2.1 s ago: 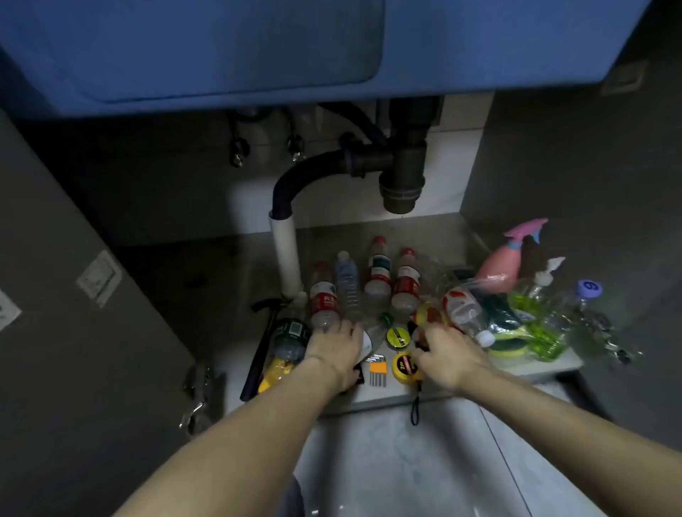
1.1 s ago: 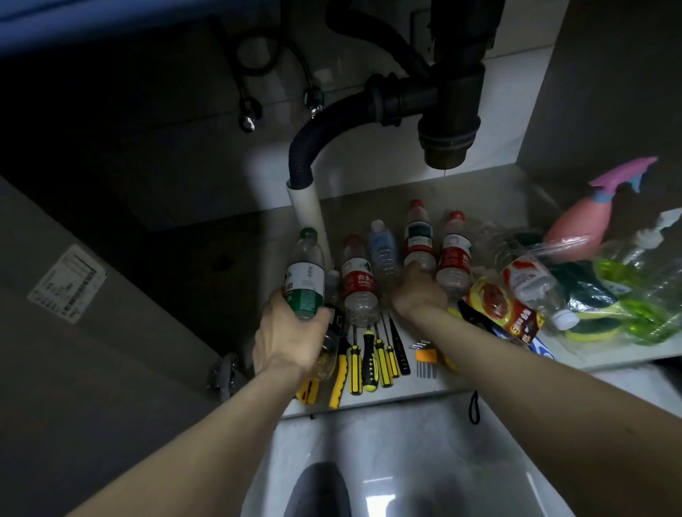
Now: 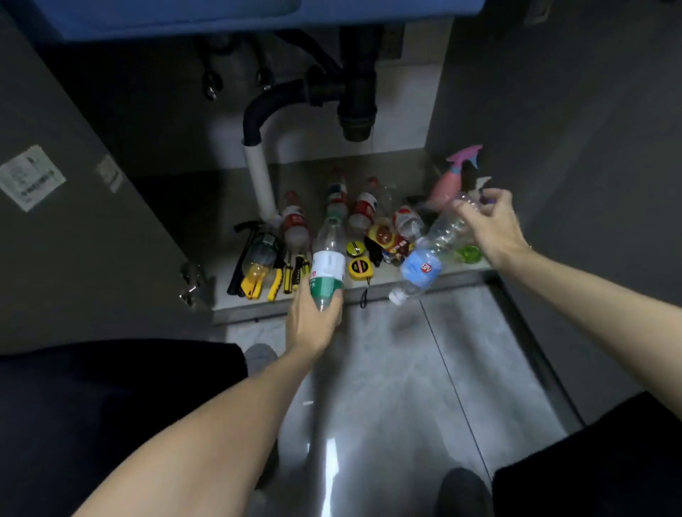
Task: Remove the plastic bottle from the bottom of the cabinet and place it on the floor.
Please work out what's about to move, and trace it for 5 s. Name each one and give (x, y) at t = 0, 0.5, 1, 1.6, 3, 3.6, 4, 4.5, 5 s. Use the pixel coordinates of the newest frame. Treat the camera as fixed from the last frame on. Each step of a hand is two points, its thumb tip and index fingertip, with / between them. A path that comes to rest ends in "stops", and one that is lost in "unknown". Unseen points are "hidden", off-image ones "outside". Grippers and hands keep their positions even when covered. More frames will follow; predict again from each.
green-capped bottle with white and green label: (328, 264) (349, 419) (350, 404) (338, 360) (351, 366) stops
clear bottle with blue label: (432, 256) (404, 438) (380, 400) (363, 353) (385, 356) stops
white-capped bottle with dark green label: (261, 253) (261, 253) (261, 253) (261, 253) (269, 243) (293, 253) (328, 327) (302, 353) (319, 361)
red-capped bottle with red and white label: (294, 222) (294, 222) (294, 222) (294, 222) (295, 218) (357, 240) (416, 325) (428, 355) (408, 358)
left hand: (340, 291)/(321, 275) (362, 451)/(340, 442) (354, 438)/(337, 424) (343, 382)/(335, 366) (273, 260)/(252, 244) (295, 274)/(271, 256) (335, 356)/(316, 333) (319, 370)/(292, 364) (330, 388)/(318, 374)
right hand: (453, 201)/(477, 196) (389, 382)/(416, 365) (382, 414)/(387, 404) (371, 368)/(375, 348) (285, 229)/(306, 223) (372, 242)/(391, 231) (453, 318)/(451, 325) (437, 366)/(453, 365) (402, 388)/(415, 368)

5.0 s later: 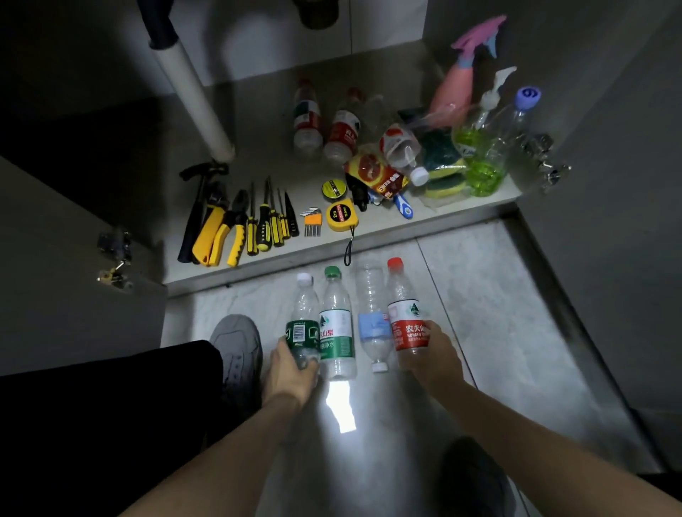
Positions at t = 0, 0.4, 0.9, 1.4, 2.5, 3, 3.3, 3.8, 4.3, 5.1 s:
red-capped bottle with landscape picture label: (307, 118) (307, 118) (307, 118) (308, 111) (293, 318) (280, 333) (283, 330) (273, 333) stops
clear bottle with white and orange label: (397, 143) (397, 143) (397, 143) (389, 131) (464, 306) (438, 316) (439, 318) (445, 320) stops
red-capped bottle with red and white label: (344, 128) (344, 128) (344, 128) (344, 128) (344, 128) (344, 128) (344, 128) (344, 128) (345, 128) (364, 168)
printed snack packet: (376, 174) (376, 174) (376, 174) (376, 174) (376, 174) (376, 174) (376, 174) (376, 174) (371, 164) (426, 309)
left hand: (315, 362)/(299, 346) (310, 339)/(299, 336) (303, 175)/(301, 172) (322, 130)/(309, 126) (300, 359)/(276, 326) (293, 370)/(275, 345) (284, 356)/(278, 354) (296, 261)/(299, 253) (339, 151)/(327, 142) (341, 186)/(328, 152)
right hand: (398, 357)/(413, 331) (405, 326)/(425, 315) (404, 151)/(409, 139) (377, 139)/(410, 129) (451, 314)/(481, 301) (438, 313)/(447, 311) (448, 303)/(454, 305) (427, 208)/(423, 197) (395, 175)/(387, 157) (454, 280)/(450, 298)

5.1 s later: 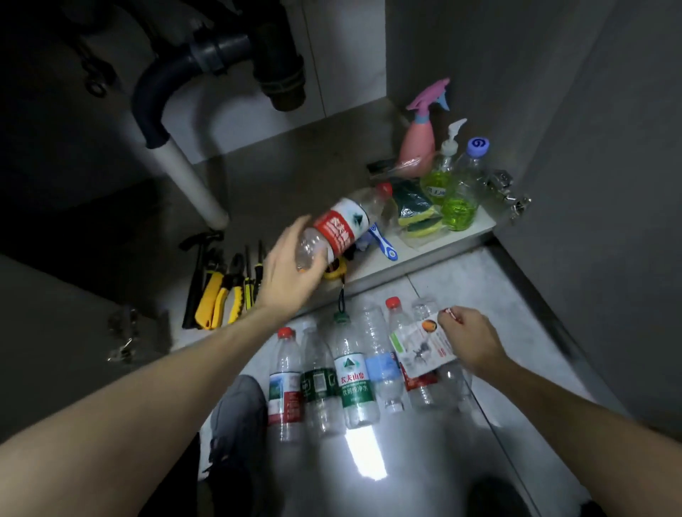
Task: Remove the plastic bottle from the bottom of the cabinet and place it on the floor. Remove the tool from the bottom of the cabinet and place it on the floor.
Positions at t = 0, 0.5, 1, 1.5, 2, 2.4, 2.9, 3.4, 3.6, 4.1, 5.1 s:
red-capped bottle with red and white label: (343, 224) (345, 367) (337, 368) (299, 341) stops
printed snack packet: (422, 346) (412, 459) (412, 450) (423, 448) stops
claw hammer with black handle: (196, 279) (196, 279) (196, 279) (196, 279) (214, 277) (219, 276) (197, 271) (248, 360) (306, 445) outside (297, 509)
yellow-handled pliers: (230, 292) (230, 292) (230, 292) (230, 292) (230, 292) (240, 287) (244, 269) (325, 323) (358, 396) outside (375, 504)
left hand: (322, 247)/(307, 217) (326, 394)/(315, 357) (316, 408)/(303, 365) (238, 350)/(235, 333) (192, 307)/(185, 308) (200, 302)/(194, 306) (180, 294)/(175, 305) (236, 419)/(229, 441) outside outside outside
right hand: (443, 315)/(442, 334) (432, 451)/(437, 463) (424, 434)/(422, 427) (331, 334)/(323, 336) (228, 286)/(228, 279) (243, 289)/(248, 277) (240, 268)/(253, 276) (318, 354)/(310, 351) (353, 415)/(354, 415) outside outside/(385, 506)

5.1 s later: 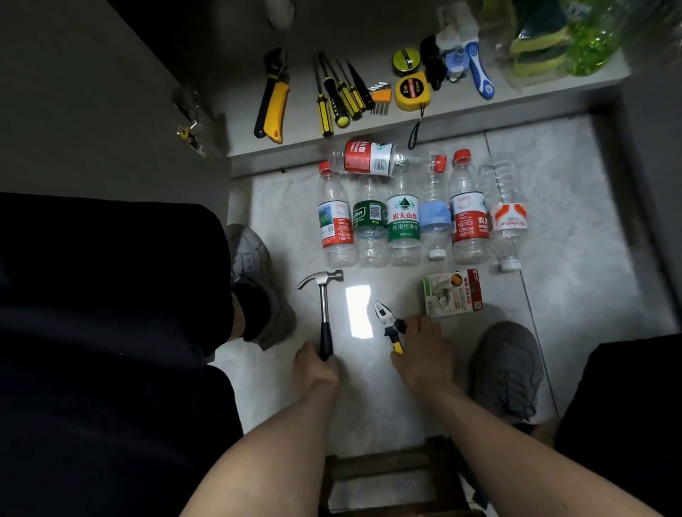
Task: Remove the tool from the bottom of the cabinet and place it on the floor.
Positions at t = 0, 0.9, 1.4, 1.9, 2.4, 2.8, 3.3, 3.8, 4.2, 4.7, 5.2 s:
claw hammer with black handle: (325, 320) (321, 334) (322, 329) stops
yellow-handled pliers: (392, 329) (350, 346) (348, 340) (348, 340) (348, 340) (348, 340) (348, 340) (348, 340) (348, 340) (348, 340) (345, 326)
adjustable wrench with black handle: (269, 91) (269, 91) (269, 91) (269, 91) (269, 91) (277, 89) (285, 98) (274, 113) (359, 284) (368, 331) (370, 347)
yellow utility knife: (277, 110) (277, 110) (277, 110) (277, 110) (276, 113) (314, 88) (391, 138) (409, 169) (416, 290) (437, 352) (400, 353)
left hand: (331, 359)/(322, 355) (320, 377)/(316, 379) (324, 283)/(325, 279) (269, 107)/(268, 104) (255, 117)/(253, 113) (282, 101)/(263, 103) (294, 104)/(268, 107) (279, 115)/(273, 143) (364, 304)/(364, 318) (381, 372)/(371, 371) (358, 358)/(353, 357)
right hand: (393, 350)/(409, 325) (345, 361)/(362, 346) (378, 317)/(372, 325) (356, 148)/(355, 158) (264, 99)/(287, 99) (302, 82)/(315, 92) (396, 129)/(388, 137) (405, 170)/(401, 186) (405, 290)/(418, 310) (433, 355)/(440, 367) (402, 363)/(409, 366)

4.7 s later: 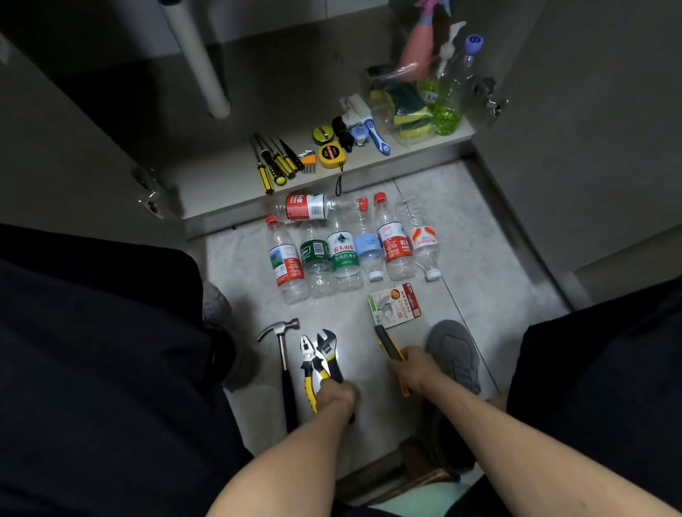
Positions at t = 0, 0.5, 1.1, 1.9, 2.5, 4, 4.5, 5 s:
yellow utility knife: (392, 359) (362, 369) (352, 375) (339, 374) stops
long yellow flathead screwdriver: (262, 171) (262, 171) (262, 171) (262, 171) (262, 171) (273, 227) (344, 310) (368, 346)
screwdriver with thick black and yellow grip: (273, 164) (273, 164) (273, 164) (273, 164) (273, 164) (305, 172) (410, 314) (407, 361)
left hand: (347, 386)/(338, 390) (324, 377)/(320, 380) (325, 374)/(308, 364) (308, 345)/(300, 342) (265, 190)/(257, 185) (273, 223)/(275, 244) (348, 322)/(346, 333) (359, 355)/(361, 368)
right hand: (387, 360)/(395, 368) (364, 375)/(370, 377) (359, 379)/(364, 376) (347, 349)/(350, 355) (344, 210)/(345, 219) (291, 157)/(305, 170) (397, 298)/(406, 313) (394, 351)/(408, 362)

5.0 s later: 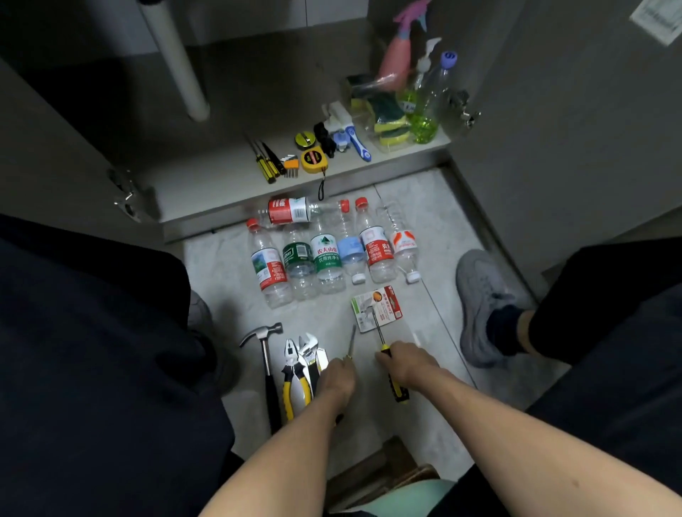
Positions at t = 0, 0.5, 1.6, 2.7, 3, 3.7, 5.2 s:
long yellow flathead screwdriver: (351, 350) (347, 390) (361, 366) (380, 360) stops
screwdriver with thick black and yellow grip: (390, 362) (388, 380) (397, 334) (421, 324) stops
medium yellow screwdriver: (262, 163) (262, 163) (262, 163) (262, 163) (262, 163) (253, 154) (271, 183)
yellow tape measure with strap: (313, 160) (313, 160) (313, 160) (313, 160) (313, 160) (310, 159) (329, 323)
left hand: (344, 358)/(345, 371) (357, 381)/(346, 384) (366, 352)/(362, 363) (309, 257)/(310, 268) (279, 192)/(275, 196) (253, 162)/(248, 171) (266, 202)/(266, 206)
right hand: (378, 352)/(391, 363) (379, 371)/(389, 375) (401, 342)/(406, 342) (396, 258)/(393, 254) (347, 192)/(343, 196) (310, 171)/(311, 146) (353, 268)/(353, 271)

